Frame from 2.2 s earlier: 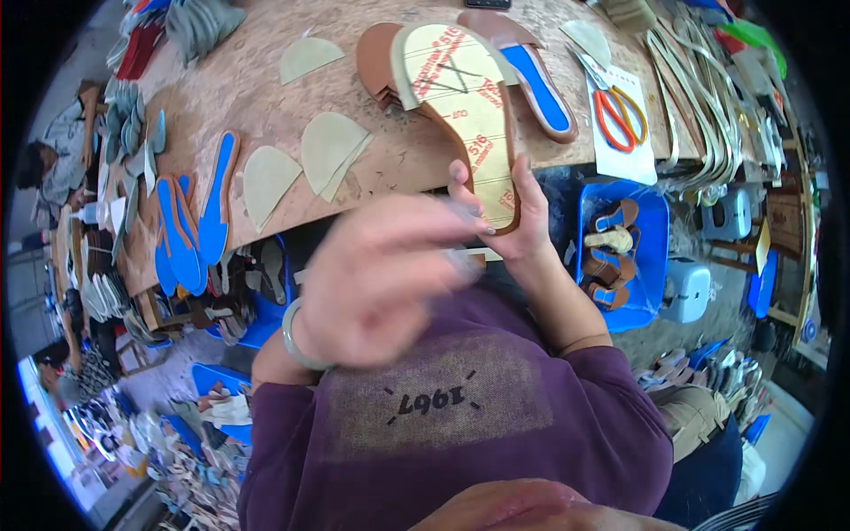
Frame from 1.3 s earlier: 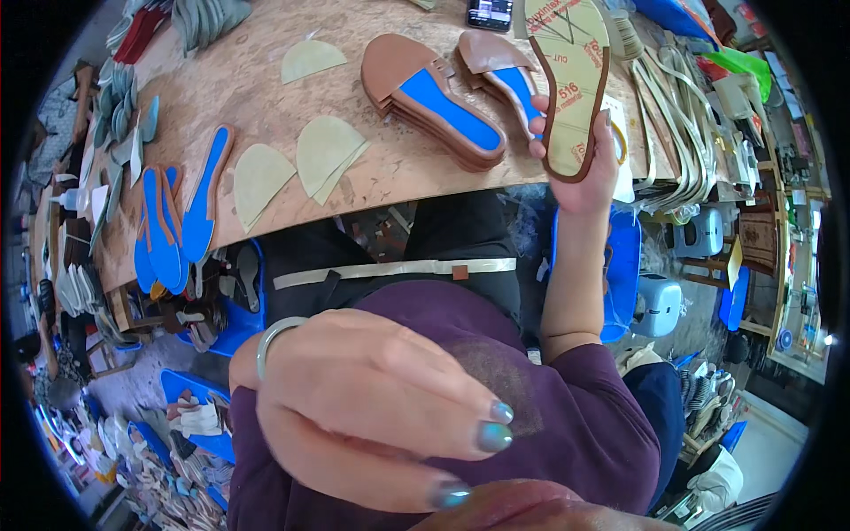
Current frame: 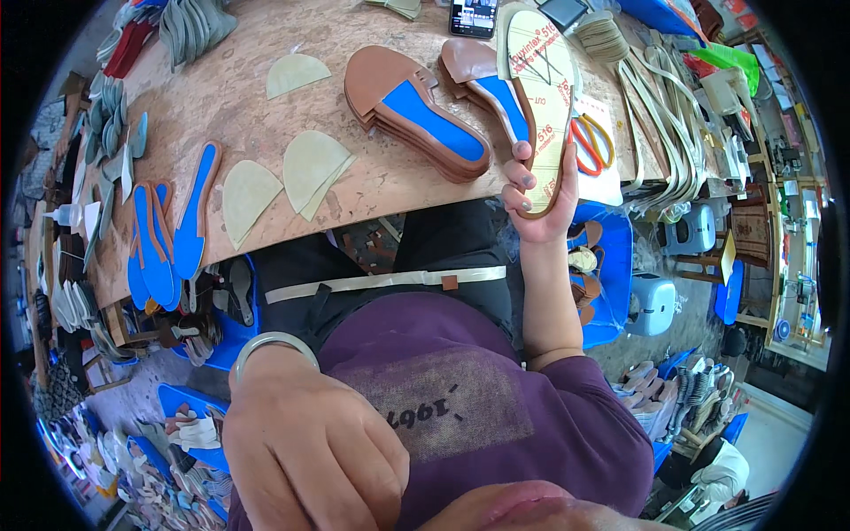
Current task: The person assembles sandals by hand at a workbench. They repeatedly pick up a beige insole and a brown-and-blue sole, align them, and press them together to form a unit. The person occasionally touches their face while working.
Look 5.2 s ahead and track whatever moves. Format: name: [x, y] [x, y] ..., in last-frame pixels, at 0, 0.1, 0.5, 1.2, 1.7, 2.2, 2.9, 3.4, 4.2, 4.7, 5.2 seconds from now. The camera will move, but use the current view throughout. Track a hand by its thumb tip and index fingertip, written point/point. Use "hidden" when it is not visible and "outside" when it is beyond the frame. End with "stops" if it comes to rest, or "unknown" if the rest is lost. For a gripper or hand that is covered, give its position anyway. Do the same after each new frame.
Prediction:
brown-and-blue sole with brown toe cover: [543, 106] [547, 106] [478, 67] [500, 56] [304, 183] [329, 187] [401, 142] [302, 170] [354, 141] [364, 149] hidden
stack of brown-and-blue soles with toe covers: [413, 113] [413, 113] [413, 113] [413, 113] [413, 113] [409, 105] [437, 87] [422, 103] [401, 125] [404, 131] [425, 85]
left hand: outside outside [379, 405]/[409, 363] [344, 313]/[365, 290] [312, 201]/[335, 171] [319, 189]/[342, 173] [389, 136]/[392, 116] [312, 189]/[307, 159] [367, 157]/[379, 133] [360, 154]/[386, 136] [285, 209]/[280, 177]
right hand: [576, 147]/[531, 120] [585, 147]/[542, 118] [490, 116]/[499, 83] [551, 83]/[489, 68] [366, 230]/[352, 185] [444, 165]/[441, 92] [446, 154]/[470, 84] [436, 131]/[458, 94] [428, 165]/[427, 135] [433, 161]/[432, 132] [446, 98]/[454, 71]

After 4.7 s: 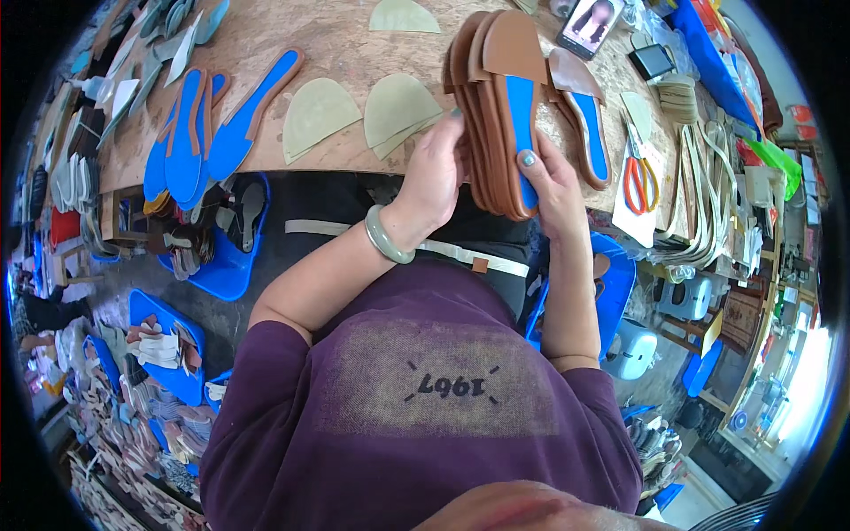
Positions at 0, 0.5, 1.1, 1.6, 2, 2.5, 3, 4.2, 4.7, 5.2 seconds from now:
stack of brown-and-blue soles with toe covers: [505, 113] [529, 80] stops
blue insole with brown edging and printed beige underside: [250, 117] [250, 117] [245, 119] [507, 64] [481, 97] [513, 95] [440, 114] [440, 122] [432, 130] [432, 124]
half-round toe cover, beige with a brown face: [400, 109] [400, 109] [400, 109] [400, 109] [405, 105] [409, 69] [384, 114] [393, 116] [389, 119] [384, 109]
left hand: [462, 116]/[489, 110] [369, 138]/[377, 104] [267, 164]/[268, 147] [352, 52]/[352, 43] [390, 103]/[373, 96] [372, 59]/[402, 47] [366, 62]/[422, 49] [366, 66]/[430, 63] [393, 84]/[425, 79] [359, 87]/[415, 69]
right hand: [525, 151]/[524, 125] [549, 101]/[561, 81] [295, 80]/[269, 62] [497, 128]/[496, 80] [486, 139]/[492, 90] [501, 164]/[532, 100] [439, 181]/[459, 120] [446, 190]/[462, 132] [442, 189]/[452, 135] [428, 189]/[454, 125]

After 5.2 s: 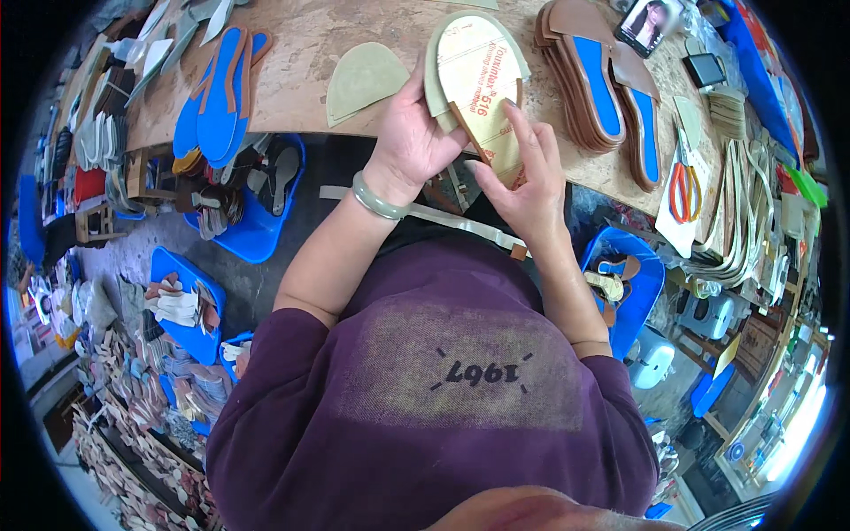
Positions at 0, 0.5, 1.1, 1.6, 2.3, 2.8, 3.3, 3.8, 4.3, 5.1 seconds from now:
blue insole with brown edging and printed beige underside: [486, 100] [481, 93] [527, 88] [657, 134] [520, 110] [501, 110] [497, 108] stops
half-round toe cover, beige with a brown face: [438, 77] [433, 66] [479, 53] [496, 61] [457, 88] [451, 89] [446, 90] [444, 91] stops
left hand: [410, 54]/[471, 42] [415, 68]/[458, 53] [451, 25]/[462, 19] [457, 43]/[491, 36] [432, 54]/[488, 45] unknown
right hand: [476, 166]/[509, 103] [477, 164]/[508, 101] [513, 151]/[549, 100] [659, 170]/[625, 117] [504, 175]/[544, 119] [490, 175]/[520, 122] stops

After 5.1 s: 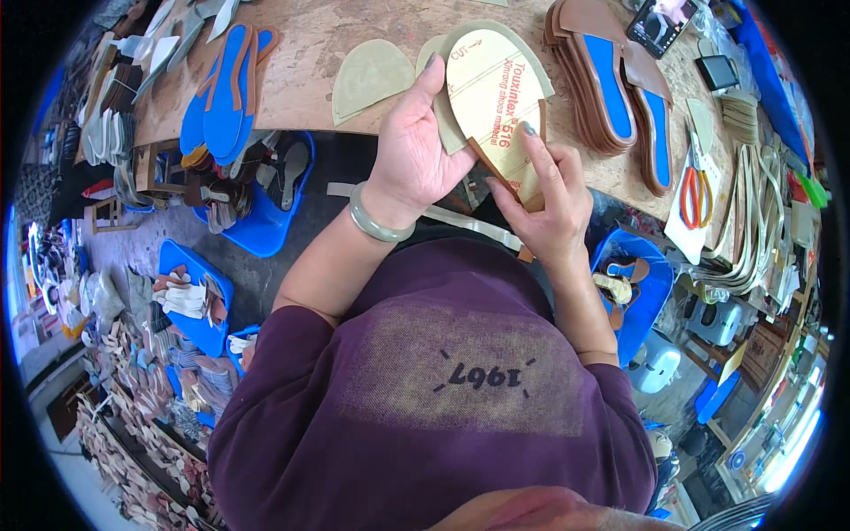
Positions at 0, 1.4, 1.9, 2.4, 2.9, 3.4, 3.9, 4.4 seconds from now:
blue insole with brown edging and printed beige underside: [501, 114] [490, 120] [679, 119] [656, 115] stops
half-round toe cover, beige with a brown face: [446, 96] [440, 112] [682, 70] [649, 75] stops
blue insole with brown edging and printed beige underside: [230, 93] [230, 93] [230, 93] [230, 93] [230, 93] [217, 47] [473, 127] [526, 107]
left hand: [424, 60]/[486, 48] [458, 86]/[486, 63] [428, 61]/[461, 33] [319, 93]/[314, 77] [265, 86]/[240, 74] [237, 76]/[218, 45] [408, 76]/[413, 53] [430, 57]/[414, 47]

